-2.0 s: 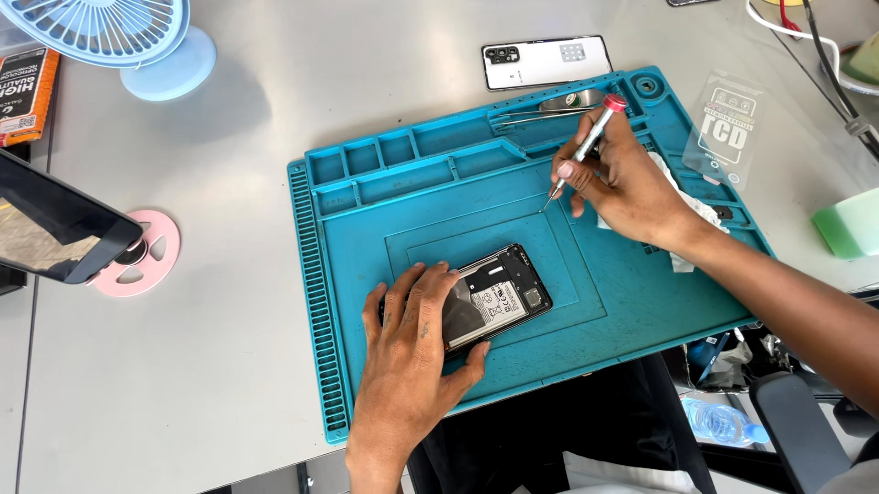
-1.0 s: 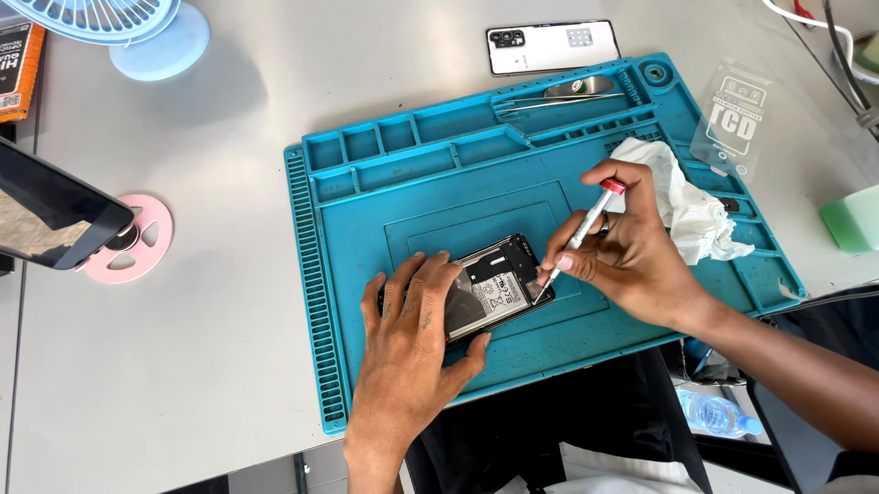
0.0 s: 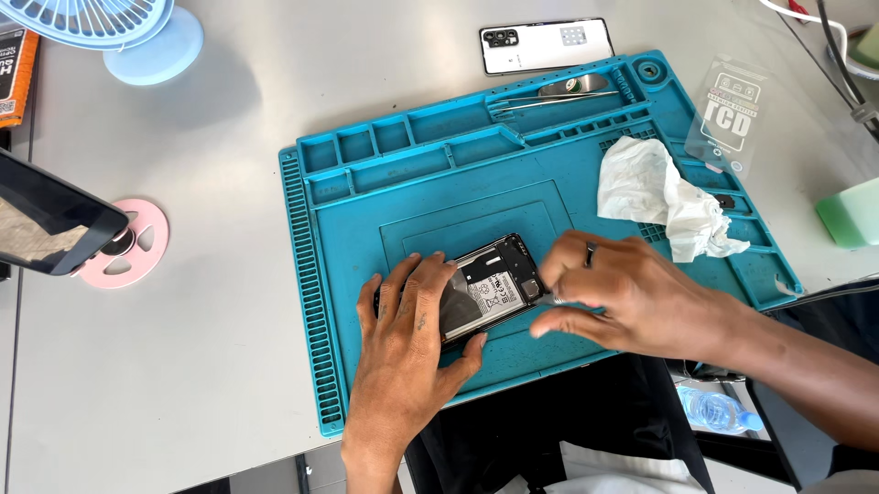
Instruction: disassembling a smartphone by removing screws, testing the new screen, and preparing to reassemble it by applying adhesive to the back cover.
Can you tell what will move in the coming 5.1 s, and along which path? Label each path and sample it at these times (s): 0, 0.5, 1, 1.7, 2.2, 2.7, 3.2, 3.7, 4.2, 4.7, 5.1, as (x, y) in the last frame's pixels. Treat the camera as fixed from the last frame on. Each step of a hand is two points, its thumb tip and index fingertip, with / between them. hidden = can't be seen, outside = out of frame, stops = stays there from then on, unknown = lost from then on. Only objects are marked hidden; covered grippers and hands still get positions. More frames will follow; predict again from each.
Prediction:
red-capped precision screwdriver: (552, 298) (560, 285) (559, 272) (555, 100) (550, 113) stops
black smartphone with open back: (470, 291) (470, 291) (470, 291) (469, 296) (453, 319) (545, 188) (566, 235) (573, 237) (575, 245) (591, 230) (616, 232)
left hand: (481, 337)/(453, 269) (480, 337)/(452, 269) (479, 337)/(451, 272) (481, 349)/(435, 271) (456, 358)/(395, 284) (369, 347)/(323, 299) (473, 327)/(460, 330) (483, 343)/(455, 346) (456, 338)/(472, 330) (480, 349)/(468, 342) (473, 358)/(463, 353)
right hand: (544, 315)/(548, 301) (549, 315)/(532, 280) (549, 315)/(535, 273) (581, 113)/(557, 98) (498, 365)/(447, 284) (624, 283)/(552, 189) (626, 230)/(538, 219) (642, 227)/(544, 212) (651, 243)/(548, 226) (655, 231)/(593, 215) (655, 253)/(623, 230)

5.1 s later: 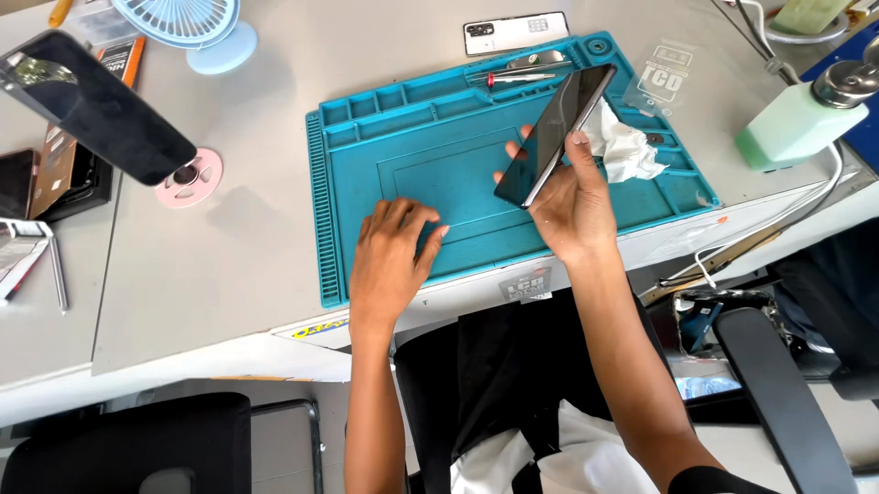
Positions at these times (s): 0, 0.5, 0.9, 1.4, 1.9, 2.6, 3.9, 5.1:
black smartphone with open back: (555, 134) (556, 141) (562, 141) (567, 141) (565, 141) (557, 144) (513, 102) (404, 226)
left hand: (443, 227)/(435, 224) (440, 228)/(434, 229) (443, 229)/(437, 225) (443, 225)/(438, 219) (444, 226)/(441, 218) (446, 226)/(442, 218) (436, 225)/(411, 250) (423, 280)/(372, 173)
right hand: (572, 133)/(553, 123) (575, 135)/(560, 134) (588, 134)/(559, 132) (603, 130)/(552, 125) (593, 134)/(546, 130) (499, 177)/(575, 143) (544, 68)/(495, 80) (437, 255)/(404, 213)

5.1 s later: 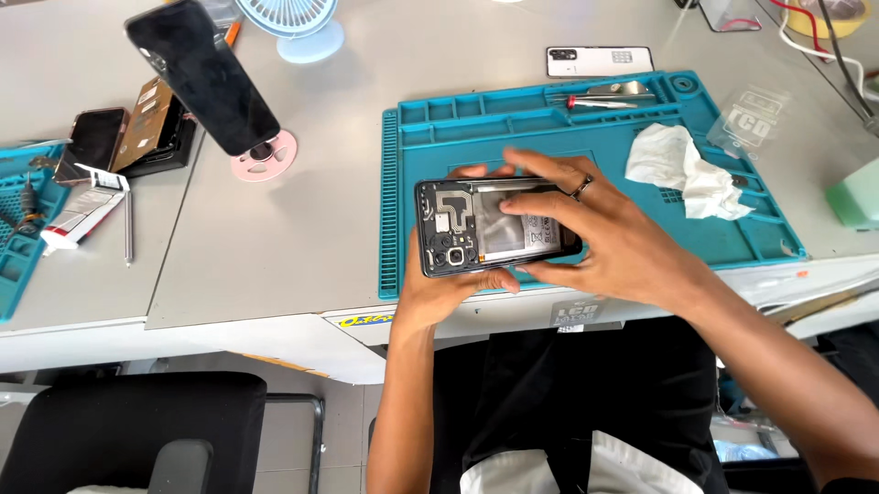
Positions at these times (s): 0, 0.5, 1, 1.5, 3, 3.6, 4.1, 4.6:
black smartphone with open back: (499, 224) (557, 213) (586, 226) (620, 266) (619, 269) (606, 242) (604, 237) (600, 254)
left hand: (516, 280)/(477, 167) (505, 280)/(454, 160) (522, 265)/(510, 196) (554, 311)/(512, 240) (560, 308)/(497, 244) (487, 283)/(447, 243) (306, 294)/(391, 306) (341, 268)/(425, 292)
right hand: (521, 260)/(503, 211) (577, 250)/(572, 187) (594, 274)/(617, 200) (639, 333)/(633, 213) (642, 332)/(619, 218) (633, 329)/(630, 218) (623, 297)/(624, 203) (610, 304)/(624, 221)

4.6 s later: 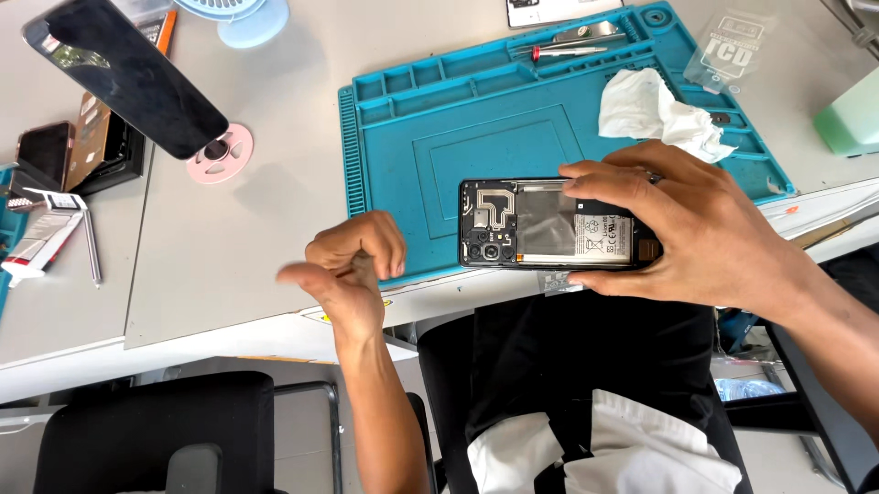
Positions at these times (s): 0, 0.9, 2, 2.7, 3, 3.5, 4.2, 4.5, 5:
black smartphone with open back: (556, 224) (583, 272) (561, 295) (559, 280) (557, 275) (568, 267) (512, 205) (507, 202) (530, 199)
left hand: (263, 281)/(374, 287) (530, 277)/(528, 253) (546, 311)/(540, 287) (541, 297)/(536, 270) (548, 288)/(536, 267) (548, 281)/(541, 258) (471, 204)/(432, 154) (493, 260)/(462, 167) (495, 243)/(471, 181)
right hand: (574, 274)/(575, 187) (587, 310)/(608, 318) (554, 299)/(574, 282) (550, 283)/(570, 270) (543, 283)/(568, 269) (561, 271)/(584, 261) (538, 253)/(508, 169) (529, 244)/(503, 175) (569, 57)/(560, 53)

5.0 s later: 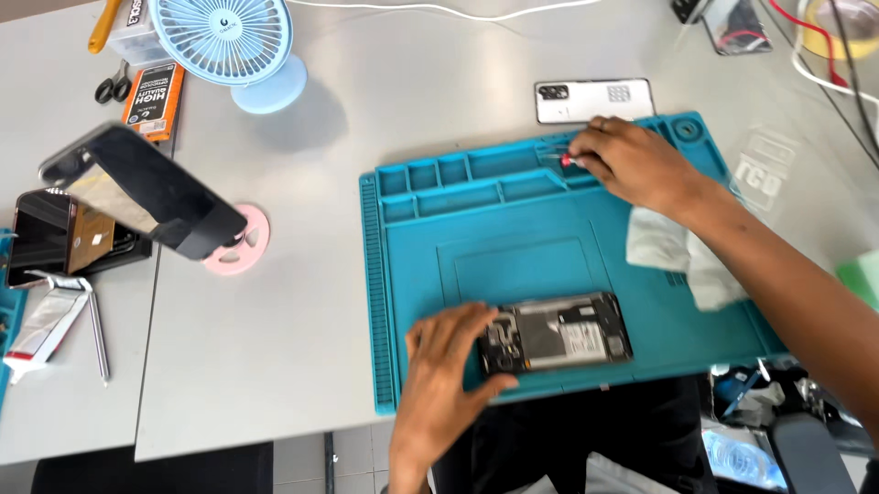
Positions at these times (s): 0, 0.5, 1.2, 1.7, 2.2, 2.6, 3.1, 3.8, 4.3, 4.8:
red-capped precision screwdriver: (580, 162) (647, 148) (789, 196) (788, 163) (696, 212) (690, 230) stops
black smartphone with open back: (555, 333) (541, 333) (541, 333) (541, 333) (552, 339) (549, 358) stops
crumpled white tissue: (676, 251) (676, 251) (751, 198) (741, 104) (737, 143) stops
white phone back cover: (593, 100) (593, 100) (593, 100) (593, 100) (593, 100) (593, 100) (593, 100) (593, 100) (593, 100) (571, 108)
left hand: (519, 379)/(495, 312) (502, 340)/(508, 325) (474, 397)/(479, 372) (511, 376)/(480, 317) (521, 384)/(487, 310) (529, 427)/(498, 346) (526, 426)/(501, 366) (519, 418)/(488, 349) (512, 415)/(484, 340) (520, 423)/(486, 341)
right hand: (585, 162)/(575, 154) (644, 176)/(631, 166) (756, 214)/(752, 197) (767, 169)/(779, 97) (658, 252)/(650, 214) (591, 402)/(579, 321) (591, 401)/(588, 322) (587, 390)/(579, 317) (598, 295)/(581, 246) (584, 127)/(589, 76)

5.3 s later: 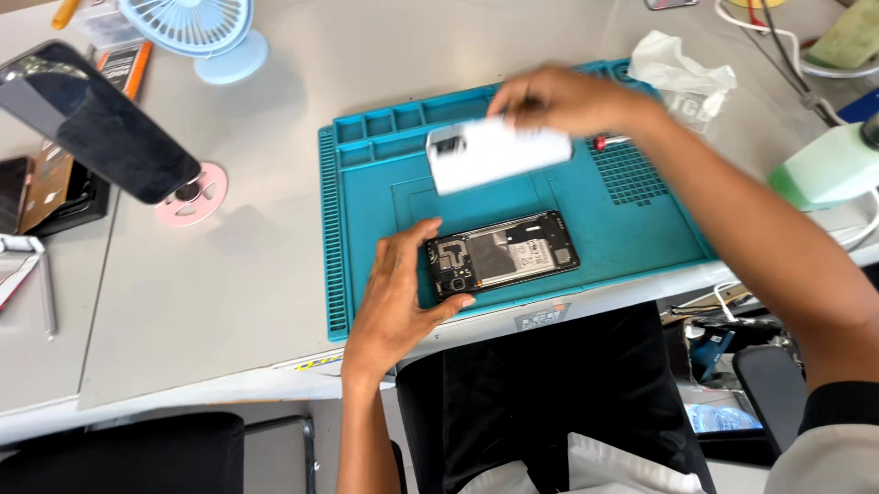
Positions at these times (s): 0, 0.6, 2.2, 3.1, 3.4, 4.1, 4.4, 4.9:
white phone back cover: (499, 151) (492, 188) stops
white and red glue tube: (11, 274) hidden hidden (628, 186) (625, 184) (614, 188) (611, 187) (617, 193)
right hand: (509, 110)/(491, 106) (531, 242)/(529, 172) (550, 228)/(542, 205) (631, 190)/(625, 171) (626, 181)/(620, 163) (631, 173)/(616, 165) (636, 174)/(616, 162) (642, 176)/(622, 168)

